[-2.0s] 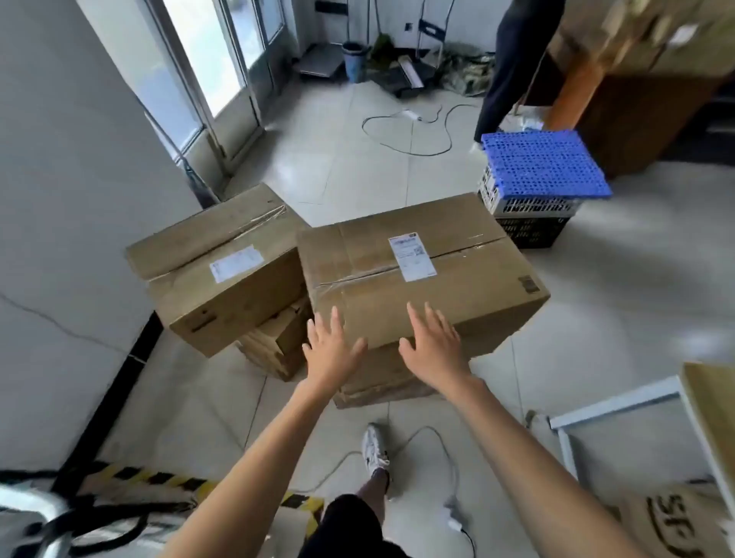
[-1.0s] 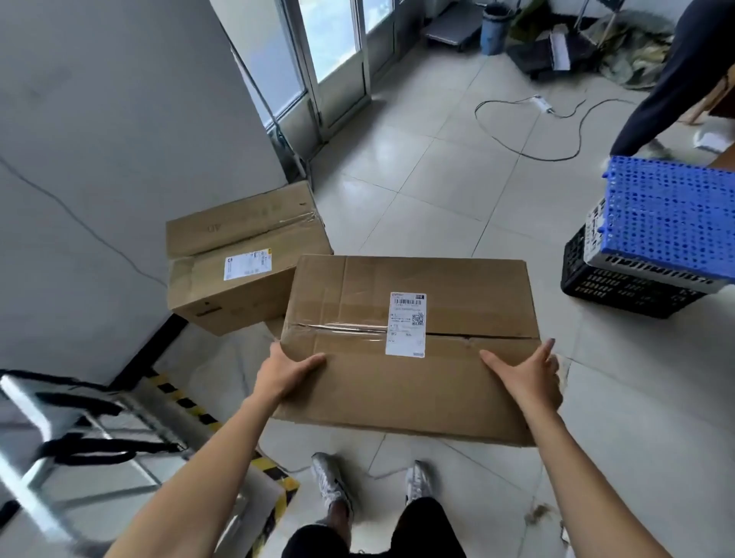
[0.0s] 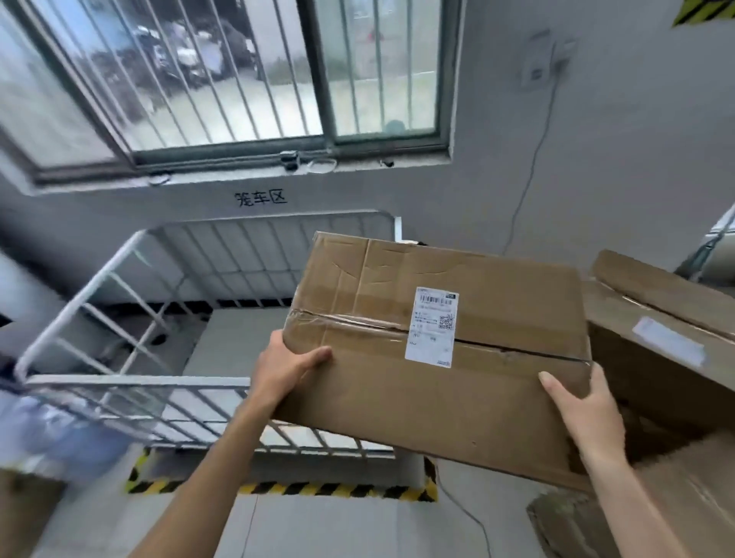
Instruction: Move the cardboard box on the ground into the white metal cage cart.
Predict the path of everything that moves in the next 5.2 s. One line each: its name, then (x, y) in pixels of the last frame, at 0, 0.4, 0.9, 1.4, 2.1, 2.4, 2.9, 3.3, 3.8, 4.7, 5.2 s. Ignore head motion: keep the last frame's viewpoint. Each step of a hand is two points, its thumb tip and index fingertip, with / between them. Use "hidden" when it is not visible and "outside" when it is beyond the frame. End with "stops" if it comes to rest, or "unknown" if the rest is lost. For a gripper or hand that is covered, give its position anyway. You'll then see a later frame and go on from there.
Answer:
brown cardboard box with white label: (439, 351) (297, 342) (267, 289) (299, 273) (337, 324) (342, 338) (342, 341) (348, 318) (346, 310) (358, 311) (358, 311)
left hand: (330, 348)/(296, 336) (210, 370)/(183, 373) (199, 309)/(180, 322) (247, 284)/(235, 288) (294, 328)/(285, 330) (301, 348)/(289, 348) (312, 370)/(308, 350) (320, 345)/(318, 327) (326, 335)/(323, 319) (360, 325)/(376, 296) (518, 465)/(548, 436)
right hand: (543, 370)/(589, 362) (389, 341)/(415, 323) (342, 289)/(366, 278) (355, 283)/(380, 277) (377, 337)/(395, 330) (380, 349)/(395, 340) (359, 370)/(374, 356) (365, 342)/(378, 329) (364, 336)/(378, 323) (392, 328)/(425, 320) outside

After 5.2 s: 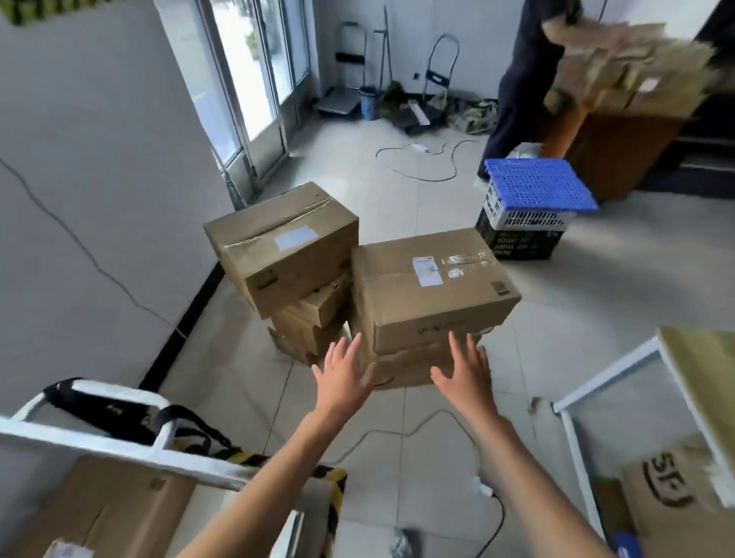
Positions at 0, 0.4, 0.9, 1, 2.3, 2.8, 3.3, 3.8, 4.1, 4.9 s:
brown cardboard box with red-stamped label and clear tape: (434, 285) (434, 285) (434, 285) (431, 287) (394, 320) (291, 452) outside outside outside outside
left hand: (374, 362)/(358, 332) (427, 336)/(407, 314) (402, 289)/(377, 284) (401, 287)/(375, 284) (371, 324)/(332, 349) outside outside outside outside outside
right hand: (434, 367)/(453, 333) (480, 347)/(499, 319) (476, 293)/(485, 278) (478, 288)/(487, 274) (448, 258)/(449, 239) (355, 344)/(338, 302) (262, 448)/(245, 393) (93, 519)/(103, 468) (74, 518)/(95, 482) (187, 526)/(195, 498)

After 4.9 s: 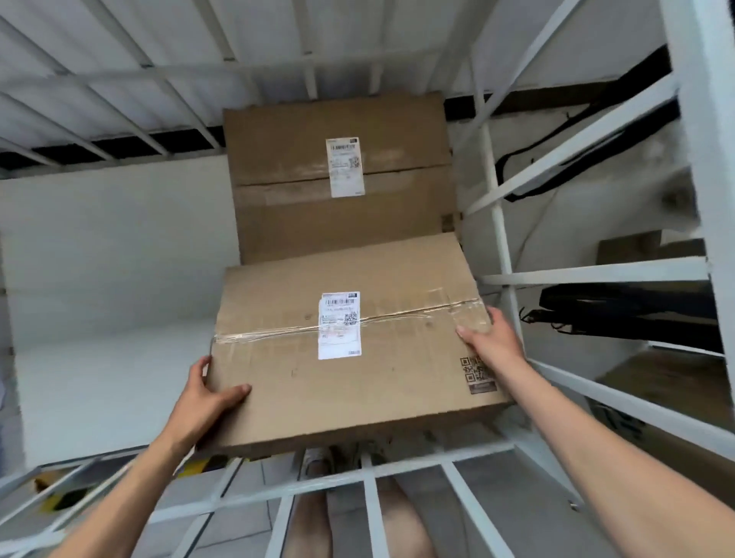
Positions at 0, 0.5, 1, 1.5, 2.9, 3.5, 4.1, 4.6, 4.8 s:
brown cardboard box with red-stamped label and clear tape: (354, 339) (364, 337) (359, 333) (376, 320) stops
brown cardboard box with yellow-marked label: (728, 451) (728, 451) (728, 451) (728, 451) (728, 451) (728, 451) (707, 467) (709, 488) (730, 528)
left hand: (251, 390)/(215, 359) (293, 381)/(259, 349) (293, 367)/(263, 337) (408, 522)/(352, 381) outside outside outside outside outside
right hand: (455, 330)/(478, 312) (454, 339)/(476, 328) (443, 335)/(471, 312) (467, 433)/(516, 361) outside outside outside outside outside

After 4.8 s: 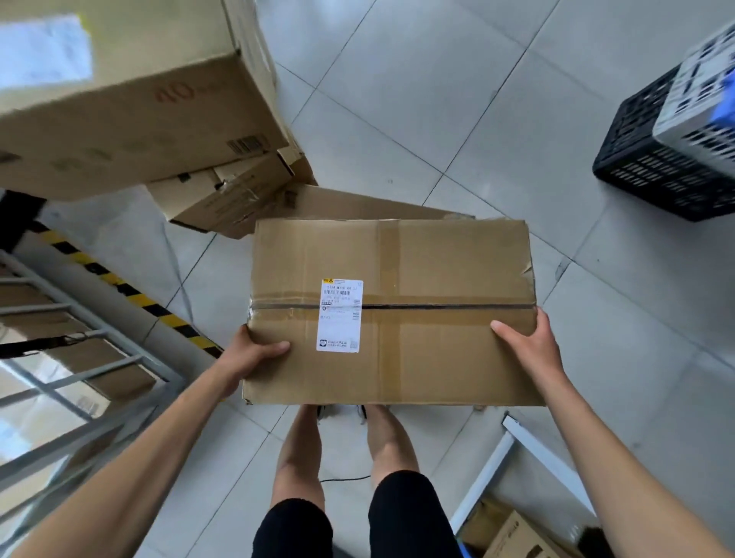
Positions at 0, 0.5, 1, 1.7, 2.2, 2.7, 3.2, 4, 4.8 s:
brown cardboard box with yellow-marked label: (393, 311) (247, 353) outside outside outside (40, 385) (55, 385) outside outside
left hand: (291, 346)/(269, 329) outside outside outside outside outside outside outside outside
right hand: (495, 322)/(523, 308) (309, 378)/(367, 311) outside outside outside outside outside outside outside

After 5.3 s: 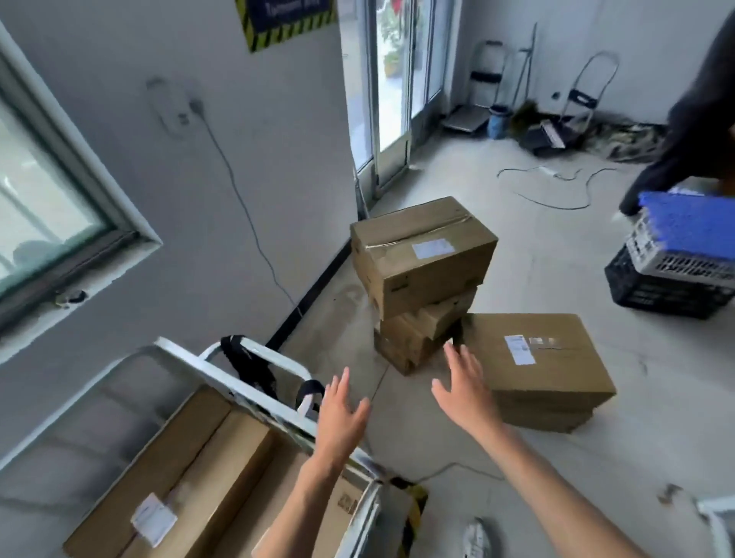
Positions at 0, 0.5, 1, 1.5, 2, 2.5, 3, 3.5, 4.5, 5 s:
brown cardboard box with corner QR code: (534, 359) (534, 359) (534, 359) (534, 359) (522, 363) (567, 362) (568, 325) (491, 363) (278, 551) outside
left hand: (365, 396)/(343, 366) (508, 354)/(484, 335) (515, 332)/(497, 324) (496, 348)/(477, 346) (485, 346)/(463, 351) (518, 345)/(494, 351) (518, 307)/(491, 318) (449, 398)/(421, 431) outside outside
right hand: (435, 379)/(449, 342) (576, 348)/(591, 333) (569, 346)/(582, 334) (570, 356)/(584, 350) (578, 351)/(587, 356) (628, 342)/(635, 347) (634, 295)/(638, 299) (530, 301)/(524, 296) (309, 429)/(323, 409) (125, 555)/(164, 522)

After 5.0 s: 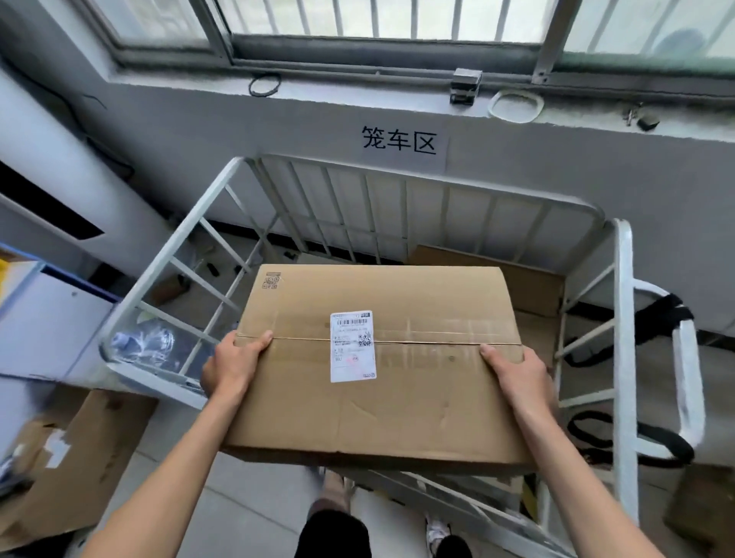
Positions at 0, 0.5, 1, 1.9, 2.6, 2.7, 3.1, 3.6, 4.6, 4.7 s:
brown cardboard box with corner QR code: (379, 359) (309, 338) (313, 349) (344, 338) (364, 290) (369, 295) (369, 295) (369, 295) (369, 295) hidden
left hand: (266, 329)/(252, 342) (232, 282)/(221, 285) (256, 309)/(247, 308) (310, 332)/(312, 306) (327, 301)/(332, 284) (331, 311)/(332, 295) (325, 312)/(328, 292) (379, 367)/(406, 331) outside outside
right hand: (486, 339)/(503, 349) (366, 320)/(387, 329) (354, 336)/(372, 343) (345, 345)/(369, 330) (364, 309)/(380, 292) (357, 313)/(371, 296) (351, 307)/(370, 292) (411, 405)/(459, 409) outside outside

